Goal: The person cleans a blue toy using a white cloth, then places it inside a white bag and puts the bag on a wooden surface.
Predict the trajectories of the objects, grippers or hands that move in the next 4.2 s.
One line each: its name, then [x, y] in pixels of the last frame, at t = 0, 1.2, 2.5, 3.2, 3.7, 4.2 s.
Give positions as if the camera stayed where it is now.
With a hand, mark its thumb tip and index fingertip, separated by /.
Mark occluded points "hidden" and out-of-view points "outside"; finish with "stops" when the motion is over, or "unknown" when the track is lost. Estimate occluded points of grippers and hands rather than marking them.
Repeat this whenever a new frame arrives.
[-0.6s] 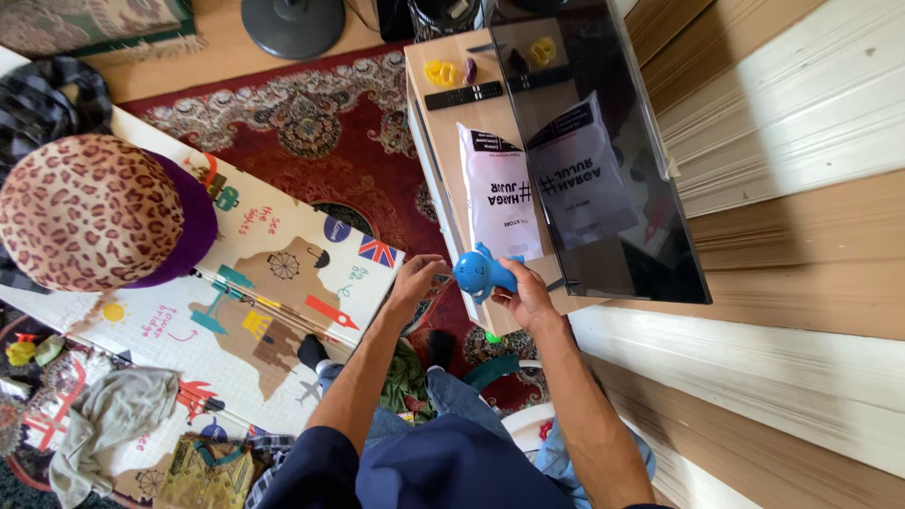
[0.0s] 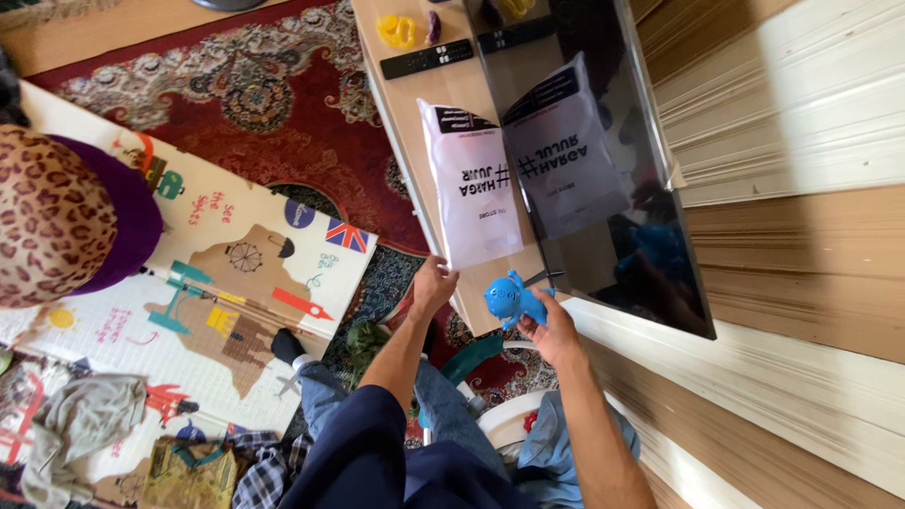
blue plastic animal toy: [512, 301] [500, 327] [463, 337] [474, 317] [504, 357] [433, 350]
white printed plastic bag: [472, 184] [468, 223] [418, 309] [410, 303] [428, 304] [412, 306]
left hand: [456, 272]/[443, 261] [448, 250]/[448, 254] [400, 323]/[390, 321] [365, 296]/[370, 305] [385, 306]/[386, 313] [390, 305]/[389, 312]
right hand: [537, 293]/[532, 299] [519, 302]/[513, 300] [466, 304]/[457, 298] [486, 288]/[482, 286] [515, 336]/[506, 298] [434, 362]/[437, 326]

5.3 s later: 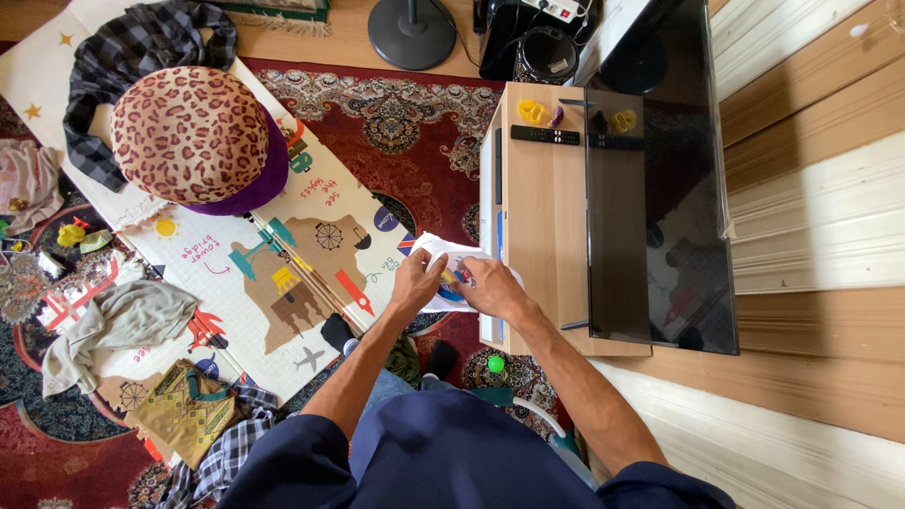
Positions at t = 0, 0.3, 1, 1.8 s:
white printed plastic bag: [452, 271] [458, 282] [475, 277] [494, 272]
left hand: [444, 256]/[438, 269] [440, 258]/[435, 272] [465, 275]/[456, 276] [507, 290]/[497, 276]
right hand: [453, 284]/[466, 274] [477, 269]/[495, 256] [494, 269]/[479, 272] [516, 257]/[504, 256]

